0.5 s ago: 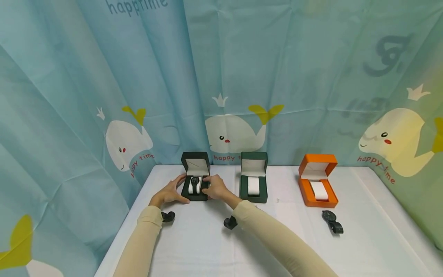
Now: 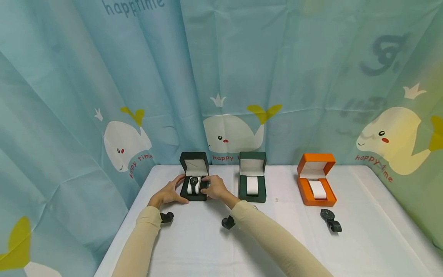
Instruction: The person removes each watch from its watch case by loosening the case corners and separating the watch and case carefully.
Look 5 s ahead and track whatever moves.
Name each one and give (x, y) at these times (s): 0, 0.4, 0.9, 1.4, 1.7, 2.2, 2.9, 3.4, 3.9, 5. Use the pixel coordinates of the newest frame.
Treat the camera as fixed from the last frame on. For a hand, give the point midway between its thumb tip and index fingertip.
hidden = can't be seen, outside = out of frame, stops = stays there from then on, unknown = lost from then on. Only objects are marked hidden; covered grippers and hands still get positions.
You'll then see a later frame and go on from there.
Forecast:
left hand: (186, 188) (186, 188) (182, 187) (185, 183) (186, 183) (190, 185) (192, 185) (192, 186) (192, 185) (192, 180)

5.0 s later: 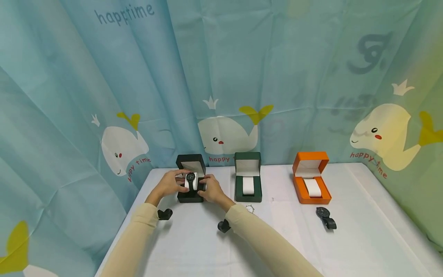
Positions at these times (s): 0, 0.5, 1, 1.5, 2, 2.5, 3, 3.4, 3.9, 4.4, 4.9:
left hand: (189, 182) (189, 181) (189, 183) (189, 184) (188, 182) (188, 183) (188, 183) (188, 186) (190, 188) stops
right hand: (198, 187) (198, 187) (199, 187) (199, 187) (198, 187) (199, 186) (200, 181) (200, 177) (194, 177) (191, 184) (191, 186)

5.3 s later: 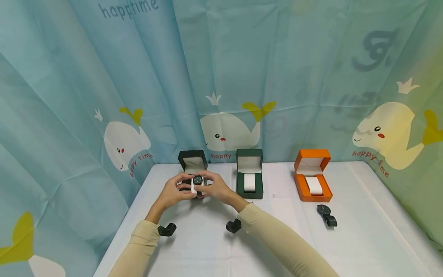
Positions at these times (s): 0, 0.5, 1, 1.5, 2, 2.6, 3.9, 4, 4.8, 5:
black wristwatch: (198, 182) (200, 183) (200, 183) (201, 183) (203, 183) (206, 183) (209, 185) (209, 185) (206, 187) (204, 190)
white watch cushion: (197, 185) (197, 186) (197, 186) (198, 186) (199, 186) (197, 188) (193, 187) (193, 186) (186, 179) (186, 178)
left hand: (194, 187) (194, 188) (194, 187) (195, 188) (196, 187) (194, 188) (190, 188) (189, 188) (183, 181) (182, 180)
right hand: (193, 182) (194, 183) (194, 183) (196, 183) (198, 183) (201, 183) (204, 184) (204, 184) (202, 187) (200, 191)

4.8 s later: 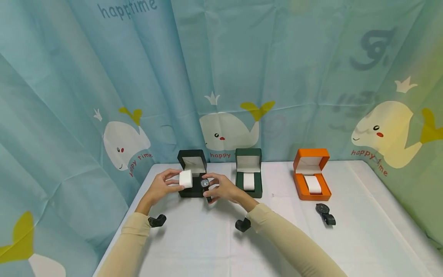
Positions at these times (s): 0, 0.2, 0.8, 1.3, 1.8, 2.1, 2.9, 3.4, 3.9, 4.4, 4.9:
black wristwatch: (206, 186) (203, 189) (196, 197) (190, 203) (187, 209) stops
right hand: (202, 187) (200, 190) (191, 197) (186, 203) (183, 208) (183, 209) (186, 209) (185, 207) (186, 205) (191, 203) (195, 200)

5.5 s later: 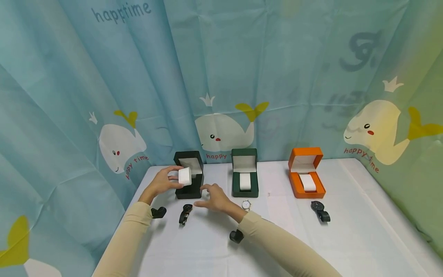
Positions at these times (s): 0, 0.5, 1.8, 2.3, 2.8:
left hand: (182, 177) (185, 180) (187, 184) stops

